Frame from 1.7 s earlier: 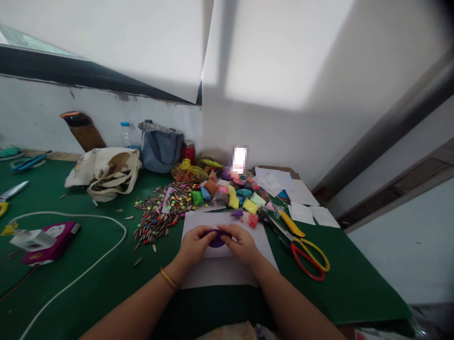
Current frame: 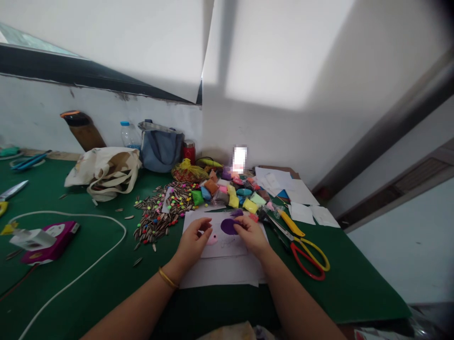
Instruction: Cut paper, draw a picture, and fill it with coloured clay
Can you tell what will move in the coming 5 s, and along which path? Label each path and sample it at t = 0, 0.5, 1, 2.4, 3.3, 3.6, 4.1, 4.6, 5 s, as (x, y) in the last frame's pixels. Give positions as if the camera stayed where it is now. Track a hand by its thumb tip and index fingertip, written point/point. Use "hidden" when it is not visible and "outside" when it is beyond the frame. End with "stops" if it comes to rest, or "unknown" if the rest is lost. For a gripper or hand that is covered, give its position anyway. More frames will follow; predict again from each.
flat purple clay piece: (229, 227) (222, 234) (226, 236) stops
left hand: (212, 230)/(211, 220) (216, 235)/(219, 228) (214, 236)/(218, 227) (219, 248)/(223, 231) (223, 247)/(233, 243) (223, 247)/(233, 242) (222, 247)/(232, 243) (220, 249)/(229, 238) (220, 250)/(227, 241)
right hand: (234, 225)/(232, 223) (231, 233)/(225, 225) (229, 229)/(226, 225) (228, 230)/(225, 228) (241, 228)/(233, 224) (241, 247)/(234, 234) (240, 251)/(233, 237) (238, 253)/(231, 239) (236, 253)/(227, 240)

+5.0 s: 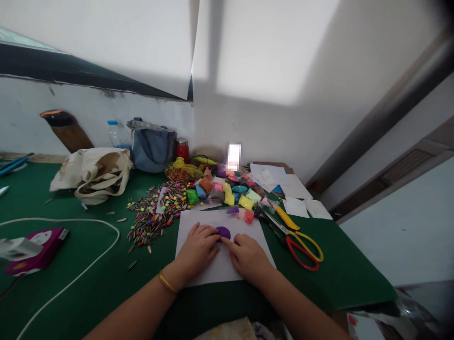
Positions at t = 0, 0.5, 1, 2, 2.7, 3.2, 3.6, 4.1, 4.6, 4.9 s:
left hand: (216, 248)/(223, 239) (215, 246)/(217, 224) (215, 248)/(219, 227) (215, 246)/(221, 225) (213, 248)/(215, 221) stops
right hand: (232, 250)/(223, 238) (224, 251)/(217, 241) (236, 231)/(229, 225) (231, 237)/(224, 226) (221, 238)/(214, 232) (218, 238)/(212, 232) (227, 229)/(220, 224) (224, 236)/(213, 227) (222, 243)/(214, 239) (222, 245)/(215, 242)

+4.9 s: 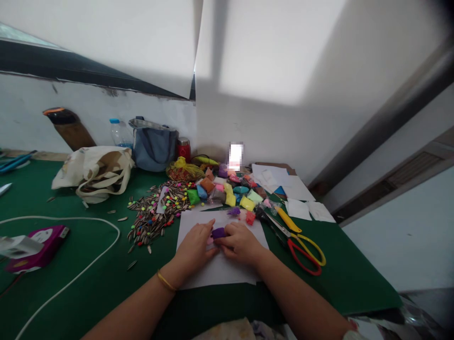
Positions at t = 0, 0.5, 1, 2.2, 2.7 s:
left hand: (215, 247)/(217, 221) (216, 247)/(218, 221) (215, 248)/(217, 221) (216, 249)/(221, 229) (215, 250)/(225, 235)
right hand: (222, 246)/(216, 243) (217, 240)/(216, 219) (223, 243)/(223, 216) (228, 236)/(230, 213) (228, 230)/(230, 212)

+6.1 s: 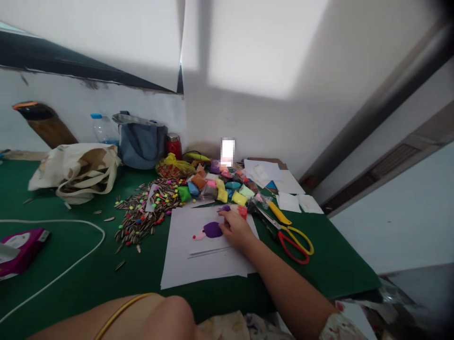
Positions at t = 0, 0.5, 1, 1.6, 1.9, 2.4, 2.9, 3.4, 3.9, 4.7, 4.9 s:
dark grey clay packet: (210, 194) (210, 194) (210, 194) (210, 194) (210, 194) (210, 194) (210, 194) (210, 194) (208, 193) (211, 217) (213, 220)
right hand: (222, 225)/(219, 214) (223, 225)/(216, 220) (225, 227)/(214, 221) (230, 216)/(225, 211) (231, 215)/(226, 202) (250, 208)/(253, 205) (234, 193)/(240, 186) (233, 191)/(237, 187) (212, 196)/(214, 190) (214, 225)/(208, 210) (211, 229)/(210, 211)

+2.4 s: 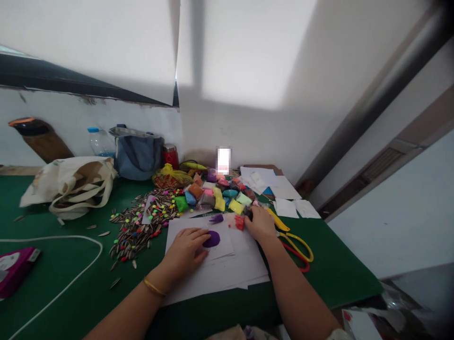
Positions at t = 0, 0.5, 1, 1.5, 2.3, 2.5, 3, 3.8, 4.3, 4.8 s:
dark grey clay packet: (208, 202) (208, 202) (208, 202) (205, 202) (209, 228) (210, 231) (212, 236) (210, 234) (205, 207) (206, 208)
left hand: (205, 250)/(213, 236) (204, 250)/(211, 235) (201, 244)/(206, 235) (202, 244)/(206, 236) (201, 228)/(201, 227) (203, 228)/(202, 233) (208, 233)/(206, 240) (201, 232)/(200, 238) (194, 225)/(194, 218) (197, 228)/(201, 227)
right hand: (247, 216)/(250, 212) (231, 201)/(237, 194) (230, 199)/(234, 195) (209, 205)/(211, 199) (212, 235)/(205, 221) (208, 241)/(207, 221) (202, 246)/(205, 229) (203, 242)/(204, 223) (205, 215)/(208, 205) (216, 189)/(217, 188)

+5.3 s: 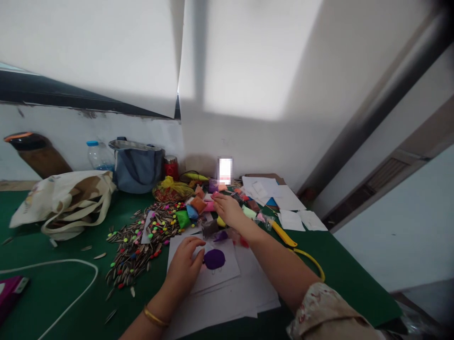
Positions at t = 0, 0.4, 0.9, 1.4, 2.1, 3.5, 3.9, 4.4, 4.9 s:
brown clay packet: (198, 205) (198, 205) (198, 205) (198, 205) (198, 205) (198, 205) (212, 241) (210, 217) (209, 214)

